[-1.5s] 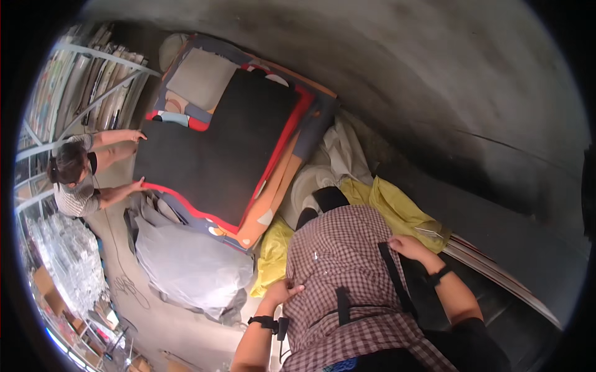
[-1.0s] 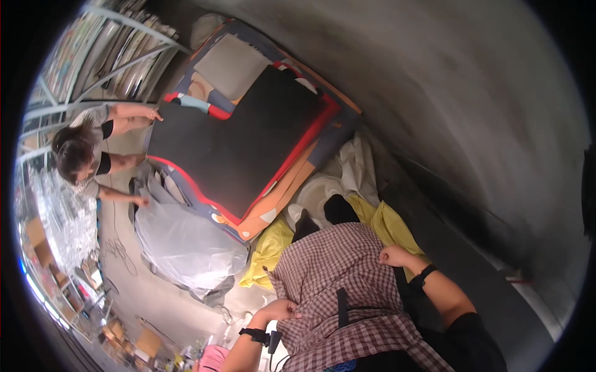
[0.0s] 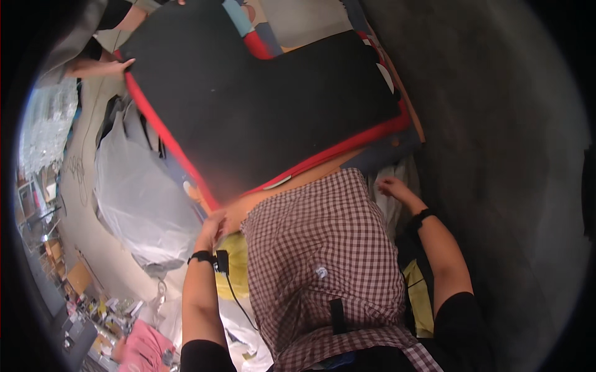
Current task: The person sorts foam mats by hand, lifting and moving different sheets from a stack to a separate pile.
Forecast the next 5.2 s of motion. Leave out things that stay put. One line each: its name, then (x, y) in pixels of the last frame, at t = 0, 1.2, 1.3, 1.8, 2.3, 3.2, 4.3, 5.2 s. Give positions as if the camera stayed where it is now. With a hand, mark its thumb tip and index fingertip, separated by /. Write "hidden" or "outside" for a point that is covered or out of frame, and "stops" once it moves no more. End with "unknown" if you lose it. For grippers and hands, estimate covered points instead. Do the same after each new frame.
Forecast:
stack of black and red L-shaped mats: (251, 107) (251, 107) (251, 107) (251, 107) (251, 107) (251, 107) (251, 107) (243, 98)
left hand: (221, 210)/(225, 211) (212, 204)/(219, 202) (216, 211)/(223, 209) (227, 231)/(229, 226) (283, 214)/(285, 208) (331, 244)/(331, 242) (209, 278)/(213, 272) (218, 189)/(234, 177)
right hand: (377, 181)/(375, 181) (363, 106)/(358, 104) (362, 115)/(357, 114) (376, 171)/(369, 168) (370, 82)/(368, 68) (437, 55)/(429, 57) (363, 92)/(359, 93) (361, 70)/(361, 68)

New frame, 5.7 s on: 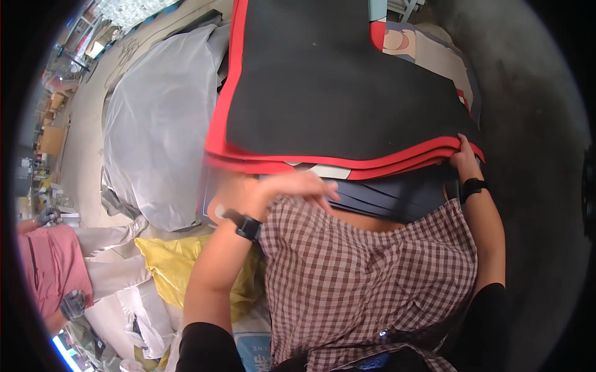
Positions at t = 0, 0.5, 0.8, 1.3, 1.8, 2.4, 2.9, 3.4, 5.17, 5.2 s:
stack of black and red L-shaped mats: (335, 88) (346, 84) (338, 86) (333, 87) (150, 74) (180, 100) stops
blue-grey cat chef print mats: (402, 45) (402, 45) (402, 45) (402, 45) (402, 45) (402, 45) (402, 45) (402, 45) (408, 130) (408, 130)
left hand: (334, 181)/(333, 196) (280, 140)/(305, 131) (270, 134)/(275, 132) (240, 137)/(242, 136) (34, 159)/(39, 157) (152, 153)/(156, 144) (412, 181)/(415, 172) (397, 203)/(396, 196) (378, 207)/(386, 192) (378, 207)/(386, 192)
right hand: (460, 127)/(456, 128) (476, 132)/(470, 125) (458, 138)/(454, 139) (502, 139)/(502, 131) (116, 135)/(134, 131) (472, 221)/(468, 205) (423, 275)/(422, 268) (437, 263)/(436, 260) (463, 207)/(473, 212) (463, 205)/(473, 210)

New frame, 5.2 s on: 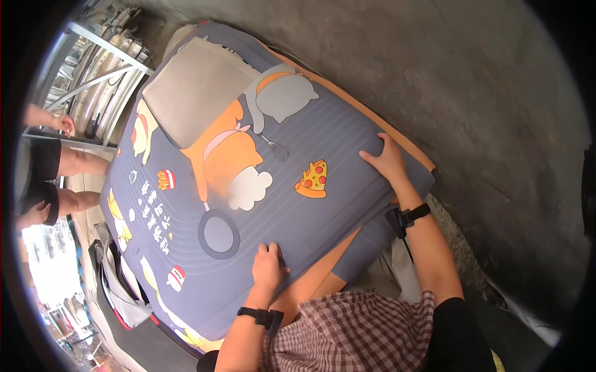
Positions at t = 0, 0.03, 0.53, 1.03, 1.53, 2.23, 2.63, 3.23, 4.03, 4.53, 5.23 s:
blue-grey cat chef print mats: (223, 191) (223, 191) (227, 188) (228, 185) (222, 188) (221, 171) (220, 170) (217, 169) (221, 180) (202, 184) (188, 194)
blue-grey corgi print mat: hidden hidden hidden hidden hidden hidden hidden hidden hidden (340, 188) (323, 179)
blue-grey striped mat with pizza print: (372, 237) (372, 237) (372, 237) (372, 237) (372, 237) (383, 189) (387, 205) (386, 192) (378, 228) (409, 182) (409, 182)
left hand: (288, 267)/(276, 253) (288, 268)/(276, 254) (285, 268)/(278, 255) (282, 262)/(277, 256) (279, 265)/(268, 248) (327, 262)/(318, 249) (329, 224)/(325, 221) (313, 216)/(308, 212) (341, 231)/(337, 205) (275, 210)/(275, 214) (214, 237)/(222, 229)
right hand: (363, 150)/(382, 133) (361, 149)/(380, 131) (344, 145)/(371, 126) (346, 144)/(371, 126) (375, 171)/(394, 156) (356, 186)/(369, 166) (399, 194)/(401, 188) (368, 187)/(391, 179) (412, 196)/(407, 195) (399, 198)/(403, 189) (376, 171)/(385, 166)

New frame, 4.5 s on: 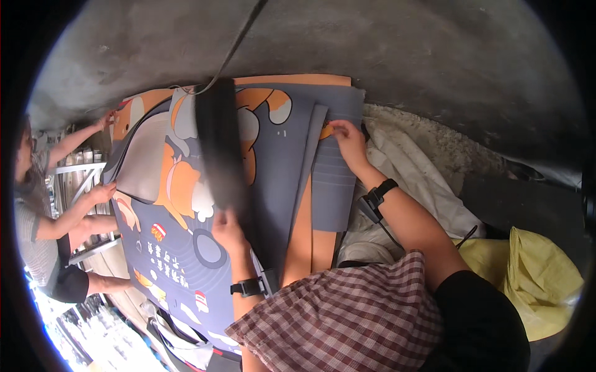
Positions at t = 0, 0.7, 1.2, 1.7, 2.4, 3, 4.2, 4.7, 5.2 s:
blue-grey cat chef print mats: (191, 219) (184, 233) (190, 231) (181, 219) (178, 209) (178, 218) (186, 231) (180, 235) (180, 235)
blue-grey corgi print mat: (275, 153) (255, 156) (224, 206) (216, 197) (202, 195) (195, 198) hidden (193, 204) (193, 204)
orange dog face mat: hidden hidden (247, 138) (247, 138) (239, 142) (206, 144) (191, 134) stops
blue-grey striped mat with pizza print: (335, 177) (335, 177) (335, 177) (335, 177) (335, 177) (335, 177) (349, 133) (282, 128) (270, 149)
left hand: (231, 204)/(234, 206) (206, 252)/(212, 243) (215, 270)/(210, 270) (228, 219)/(212, 211) (232, 224)/(219, 217) (233, 225)/(218, 215) (221, 216)/(208, 206) (204, 210)/(215, 204) (250, 189)/(252, 185)
right hand: (338, 128)/(339, 118) (293, 120)/(304, 110) (241, 252)/(235, 248) (257, 158)/(257, 147) (269, 114)/(279, 89) (257, 129)/(249, 106) (363, 103)/(372, 104) (298, 152)/(287, 132) (298, 174)/(277, 160)

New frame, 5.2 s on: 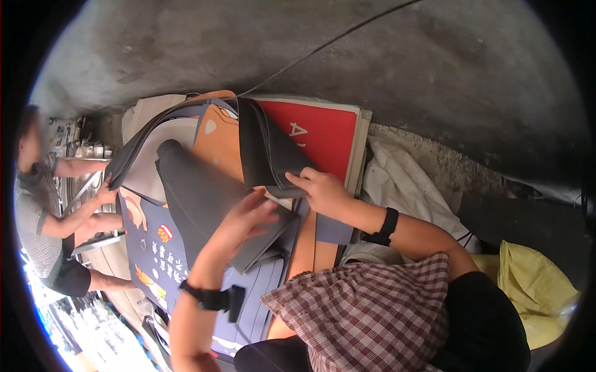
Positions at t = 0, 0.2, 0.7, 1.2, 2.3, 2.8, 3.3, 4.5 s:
blue-grey cat chef print mats: (196, 237) (196, 237) (196, 237) (196, 237) (179, 260) (195, 266) (193, 271) (174, 228)
blue-grey striped mat with pizza print: (279, 163) (276, 156) (284, 165) (296, 166) hidden hidden hidden hidden
red mat with white lettering: (321, 135) (321, 135) (321, 135) (322, 129) (241, 217) (214, 227) (209, 220) (236, 173)
left hand: (262, 199)/(262, 195) (193, 256)/(198, 238) (271, 161)/(262, 165) (285, 171)/(275, 169) (244, 254)/(242, 249) (255, 242)/(253, 242) (257, 228)/(249, 227) (237, 145)/(213, 154)
right hand: (306, 188)/(287, 173) (312, 184)/(292, 169) (301, 197)/(286, 175) (334, 125)/(343, 106) (264, 246)/(260, 239) (271, 241)/(267, 233) (273, 217)/(271, 212) (292, 235)/(290, 228)

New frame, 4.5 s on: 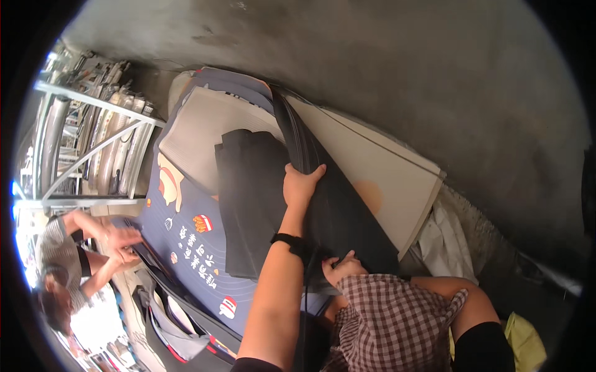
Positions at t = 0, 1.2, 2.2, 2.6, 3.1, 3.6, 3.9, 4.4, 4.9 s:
blue-grey cat chef print mats: (223, 228) (220, 231) (230, 256) stops
red mat with white lettering: (345, 209) (295, 175) hidden hidden hidden hidden hidden hidden hidden
orange and blue cartoon mats: hidden hidden outside outside outside outside (255, 371) (255, 369) (254, 364)
left hand: (325, 166)/(289, 163) (302, 203)/(277, 203) outside (287, 369)/(294, 364) outside/(286, 367) (288, 361)/outside (287, 357)/(268, 366) outside/(274, 370) (301, 371)/(287, 365)
right hand: (340, 263)/(340, 256) (303, 226)/(299, 193) (342, 234)/(316, 230) (336, 219)/(315, 212) (241, 311)/(243, 308) (267, 371)/(265, 366) (259, 364)/(261, 353) outside/(266, 363) (261, 366)/(253, 355)

